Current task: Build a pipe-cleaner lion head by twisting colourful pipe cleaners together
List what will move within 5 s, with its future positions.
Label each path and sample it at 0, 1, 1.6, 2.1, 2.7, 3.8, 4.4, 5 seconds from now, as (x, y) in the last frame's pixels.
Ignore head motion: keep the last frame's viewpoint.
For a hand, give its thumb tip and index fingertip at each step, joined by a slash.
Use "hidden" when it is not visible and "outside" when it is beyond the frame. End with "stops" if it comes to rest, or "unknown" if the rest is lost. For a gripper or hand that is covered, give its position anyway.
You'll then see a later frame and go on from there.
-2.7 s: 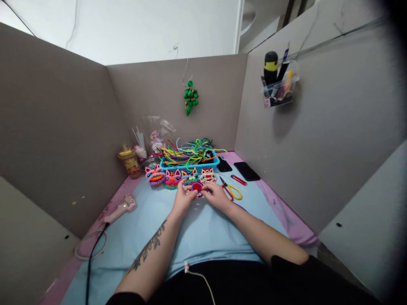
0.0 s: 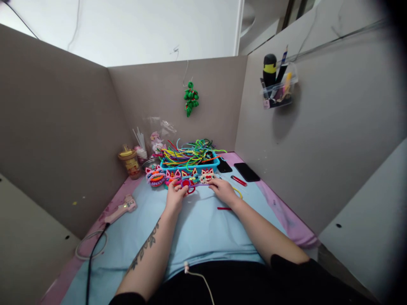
red and purple pipe-cleaner lion head frame: (187, 186) (195, 189) stops
left hand: (189, 185)/(179, 179) (195, 188)/(187, 182) (197, 191)/(190, 181) stops
right hand: (210, 186)/(206, 185) (209, 182)/(210, 184) (208, 183)/(214, 189) (205, 189)/(211, 195) (206, 187)/(204, 184) stops

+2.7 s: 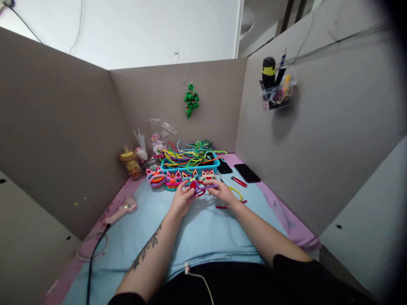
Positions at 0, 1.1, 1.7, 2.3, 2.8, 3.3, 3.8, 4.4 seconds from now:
right hand: (206, 188)/(205, 185) (205, 189)/(205, 188) (209, 186)/(208, 185) (208, 184)/(207, 186) (203, 198)/(201, 189) (194, 199)/(191, 199) (196, 215)/(185, 208) (203, 188)/(201, 188)

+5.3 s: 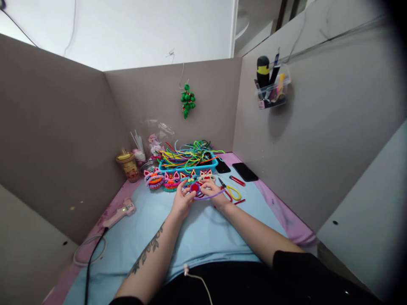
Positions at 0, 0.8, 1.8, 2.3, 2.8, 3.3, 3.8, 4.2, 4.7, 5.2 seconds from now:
red and purple pipe-cleaner lion head frame: (196, 190) (195, 191) (188, 187) (193, 189) (193, 190) (194, 189) (195, 189) (196, 190) (193, 188) (197, 191)
left hand: (196, 191)/(188, 181) (197, 192)/(185, 180) (188, 189)/(180, 182) (195, 191)/(185, 179) (197, 192)/(186, 179) (195, 190)/(187, 179) (196, 191)/(188, 180) (197, 192)/(191, 181) (195, 191)/(188, 182) (199, 193)/(191, 182)
right hand: (200, 188)/(201, 192) (202, 190)/(203, 188) (192, 224)/(185, 227) (201, 189)/(199, 192) (201, 191)/(199, 192) (201, 189)/(200, 191) (200, 190)/(200, 193) (199, 189)/(201, 193) (198, 194)/(198, 195) (203, 186)/(203, 186)

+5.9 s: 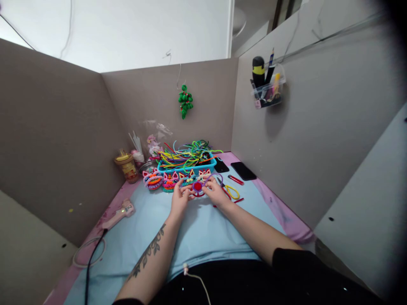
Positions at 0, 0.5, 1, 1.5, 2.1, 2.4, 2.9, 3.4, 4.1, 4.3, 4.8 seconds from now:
left hand: (190, 187)/(183, 180) (195, 193)/(191, 181) (197, 194)/(198, 186) (198, 194)/(199, 185) (198, 195)/(199, 185) (197, 194)/(196, 183) (197, 190)/(198, 194) (192, 188)/(192, 192) (196, 191)/(196, 196) (196, 190)/(197, 193) (199, 192)/(196, 189)

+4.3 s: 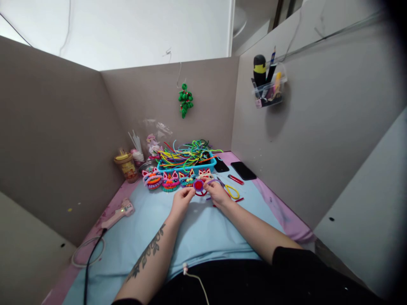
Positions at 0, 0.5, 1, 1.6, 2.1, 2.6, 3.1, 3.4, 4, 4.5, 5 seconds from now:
red and purple pipe-cleaner lion head frame: (199, 186) (196, 185) (188, 184) (183, 183) (183, 183) (189, 185) (196, 190) (197, 189) (194, 187) stops
left hand: (196, 190)/(197, 192) (199, 191)/(196, 188) (191, 187)/(187, 186) (184, 184)/(180, 187) (185, 184)/(181, 186) (190, 187)/(188, 188) (195, 193)/(194, 192) (196, 194)/(196, 191) (193, 190)/(192, 187) stops
right hand: (204, 183)/(201, 183) (199, 187)/(200, 190) (205, 181)/(205, 187) (202, 189)/(203, 185) (208, 184)/(206, 185) (210, 179)/(208, 181) (211, 180)/(211, 181) (210, 182)/(209, 183) (204, 188)/(199, 182) (208, 188)/(204, 186) (203, 190)/(199, 189)

